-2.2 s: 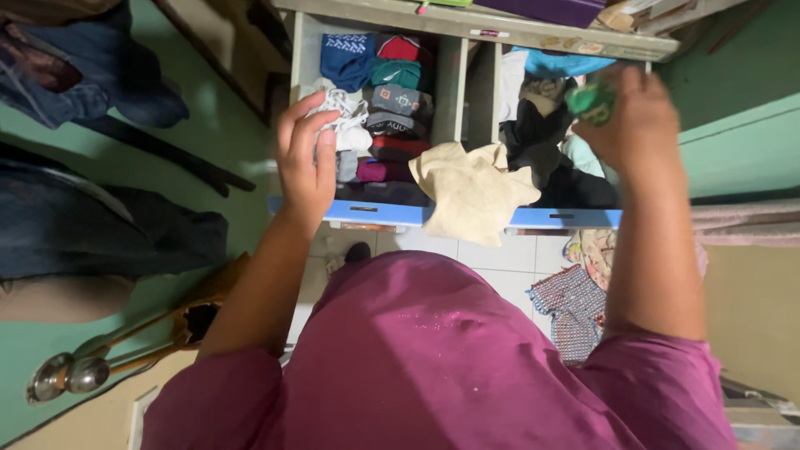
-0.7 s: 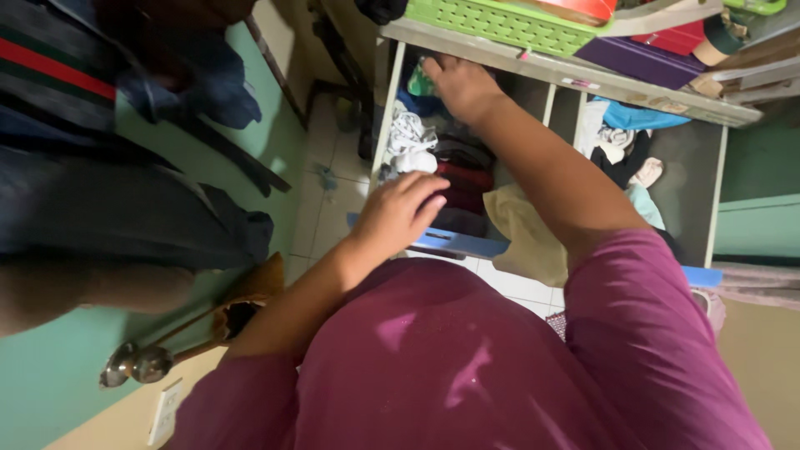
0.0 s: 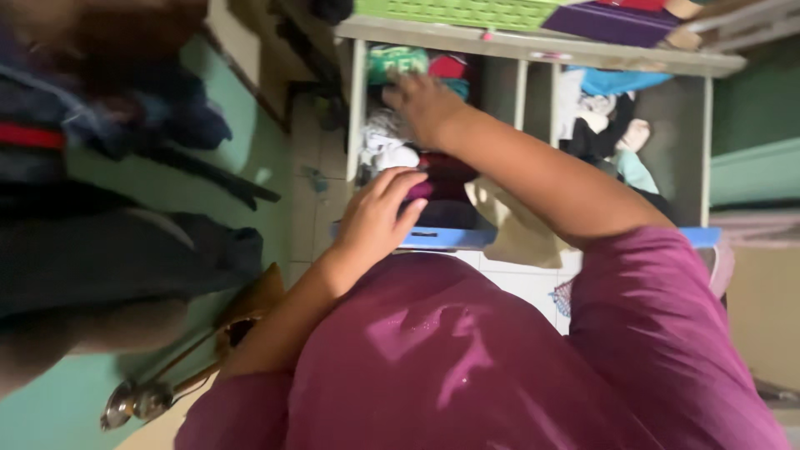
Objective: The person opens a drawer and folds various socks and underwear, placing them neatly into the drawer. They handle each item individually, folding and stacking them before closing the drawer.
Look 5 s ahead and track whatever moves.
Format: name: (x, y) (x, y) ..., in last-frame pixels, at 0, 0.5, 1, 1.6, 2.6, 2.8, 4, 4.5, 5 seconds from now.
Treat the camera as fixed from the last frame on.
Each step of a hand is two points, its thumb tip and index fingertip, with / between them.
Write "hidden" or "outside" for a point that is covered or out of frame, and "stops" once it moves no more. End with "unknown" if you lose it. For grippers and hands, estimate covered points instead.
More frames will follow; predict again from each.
dark gray rolled socks: (588, 187) (588, 187) (588, 187) (590, 199) (448, 149) (413, 120) (386, 127) stops
black sock with white lettering: (610, 129) (614, 133) (646, 126) (600, 135) (600, 135) (600, 135) (583, 127) (635, 150) (492, 193)
left hand: (422, 202)/(422, 175) (438, 197)/(441, 177) (541, 200)/(549, 184) (552, 216)/(561, 203) (454, 167)/(425, 123) (416, 161)/(379, 118) (481, 203)/(486, 170) (560, 208)/(551, 142) (527, 172)/(522, 180)
right hand: (404, 134)/(386, 95) (623, 137)/(637, 137) (671, 117)/(684, 97) (603, 188)/(640, 136) (481, 200)/(481, 135) (436, 145)/(434, 98) (582, 147)/(608, 134) (695, 148)/(680, 127) (621, 197)/(623, 171)

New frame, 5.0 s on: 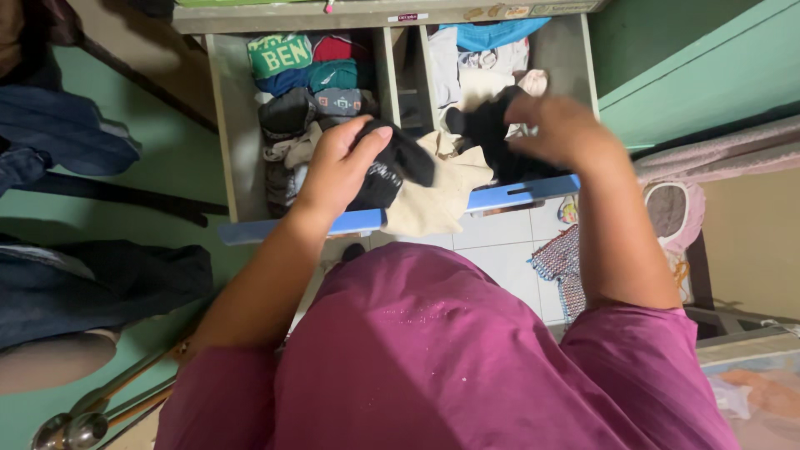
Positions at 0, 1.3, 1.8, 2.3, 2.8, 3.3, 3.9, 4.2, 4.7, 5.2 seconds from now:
black sock with white lettering: (391, 162) (421, 185) stops
plain black pair of socks: (528, 156) (542, 95) (450, 115) (379, 131) (353, 126) (342, 132) (337, 139) (317, 149) (314, 123) (328, 148)
left hand: (387, 133)/(389, 142) (403, 151)/(404, 152) (421, 141)/(406, 121) (345, 124)/(331, 113) (338, 133)/(326, 110) (314, 131)/(331, 114) (306, 145)/(321, 132) (291, 129)/(302, 125) (241, 101)/(268, 126) (308, 139)/(307, 127)
right hand: (514, 145)/(513, 118) (603, 64)/(597, 61) (474, 97)/(479, 84) (390, 118)/(398, 96) (369, 120)/(360, 104) (363, 128)/(349, 107) (348, 121)/(337, 111) (328, 126)/(324, 112) (380, 110)/(384, 88) (332, 145)/(334, 109)

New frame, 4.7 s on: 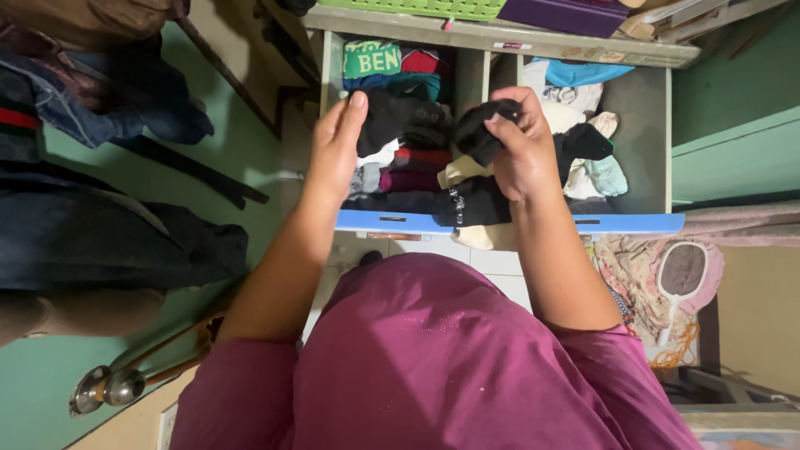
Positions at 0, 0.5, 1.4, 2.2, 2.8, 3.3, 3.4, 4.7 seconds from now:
plain black pair of socks: (422, 122) (431, 149) (413, 124) (414, 136) (413, 148) (380, 136) (375, 134) (401, 135)
left hand: (361, 90)/(374, 118) (420, 137)/(417, 126) (414, 155)/(425, 126) (385, 143)/(384, 136) (418, 162)/(398, 154) (359, 127)/(339, 100) (367, 127)/(341, 97) (403, 146)/(397, 139)
right hand: (492, 120)/(501, 101) (439, 147)/(450, 112) (441, 144)/(440, 119) (453, 143)/(452, 133) (437, 143)/(438, 127) (474, 101)/(484, 90) (470, 103)/(481, 89) (416, 129)/(426, 116)

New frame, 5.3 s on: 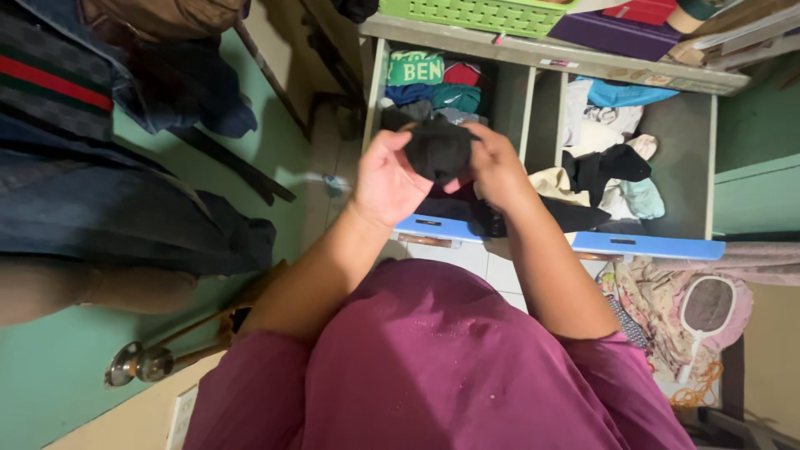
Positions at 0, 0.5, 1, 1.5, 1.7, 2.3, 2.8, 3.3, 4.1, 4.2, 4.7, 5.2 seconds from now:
plain black pair of socks: (439, 150) (436, 195) (413, 180) (433, 175) (442, 142) (425, 97) (419, 96) stops
black sock with green trim: (609, 167) (609, 167) (609, 167) (609, 167) (609, 167) (609, 167) (609, 167) (609, 167) (703, 161) (794, 151) (764, 189) (670, 136)
left hand: (400, 136)/(438, 132) (429, 163)/(436, 160) (432, 174)/(421, 167) (412, 148)/(430, 130) (400, 156)/(394, 113) (388, 151)/(400, 122) (385, 142)/(405, 124) (540, 221)/(543, 176) (563, 184)/(563, 173) (570, 177)/(570, 164) (578, 162)/(576, 142) (540, 143)/(533, 125)
right hand: (461, 142)/(445, 138) (460, 186)/(439, 172) (428, 196)/(431, 187) (426, 192)/(428, 147) (454, 162)/(456, 130) (439, 87)/(423, 67) (437, 127)/(415, 112) (630, 177)/(631, 166) (643, 155)/(652, 140) (684, 151)/(695, 137) (646, 154)/(624, 125) (585, 170)/(600, 127)

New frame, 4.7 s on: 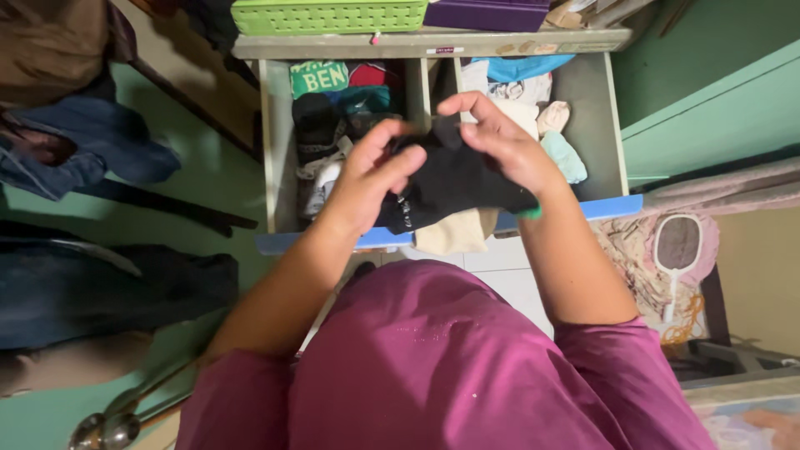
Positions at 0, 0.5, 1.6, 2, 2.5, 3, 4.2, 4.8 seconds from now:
black sock with white lettering: (428, 210) (428, 210) (428, 210) (428, 210) (428, 210) (428, 210) (408, 203) (310, 148)
black sock with green trim: (472, 172) (422, 146) (302, 181) (297, 161) (302, 176) (281, 176) (273, 133) (261, 118)
left hand: (420, 154)/(420, 134) (381, 143)/(371, 125) (285, 212)/(275, 187) (281, 217)/(284, 197) (293, 202)/(279, 194) (192, 128)/(196, 138) (232, 133)/(237, 118) (227, 130)/(267, 119)
right hand: (466, 137)/(447, 111) (430, 160)/(434, 116) (318, 178)/(298, 176) (302, 181)/(282, 155) (293, 195)/(286, 154) (321, 177)/(322, 164) (409, 199)/(404, 173) (315, 160)/(334, 146)

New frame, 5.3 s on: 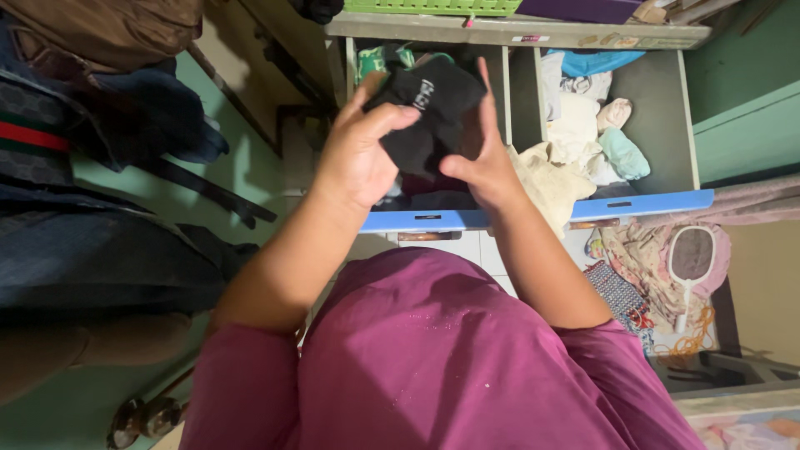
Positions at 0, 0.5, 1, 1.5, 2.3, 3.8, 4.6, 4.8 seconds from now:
black sock with white lettering: (428, 119) (439, 143) (478, 188) (490, 176) hidden hidden hidden hidden
black sock with green trim: (419, 75) (452, 110) (487, 172) (502, 161) hidden (533, 114) (533, 114) hidden
cream cloth: (548, 188) (548, 188) (548, 188) (548, 188) (628, 170) (550, 181) (578, 162) (593, 161)
off-white garment: (574, 126) (574, 126) (574, 126) (574, 126) (574, 126) (559, 141) (737, 330) (682, 348)
left hand: (405, 115)/(394, 75) (423, 136)/(431, 98) (456, 172)/(467, 177) (457, 194)/(462, 174) (496, 161)/(492, 150) (454, 183)/(440, 173) (466, 164)/(467, 140) (476, 161)/(480, 135)
right hand: (440, 168)/(462, 73) (479, 184)/(491, 74) (466, 154)/(448, 146) (497, 147)/(449, 157) (582, 225)/(591, 189) (566, 140)/(583, 97) (712, 300)/(721, 293) (677, 322)/(694, 311)

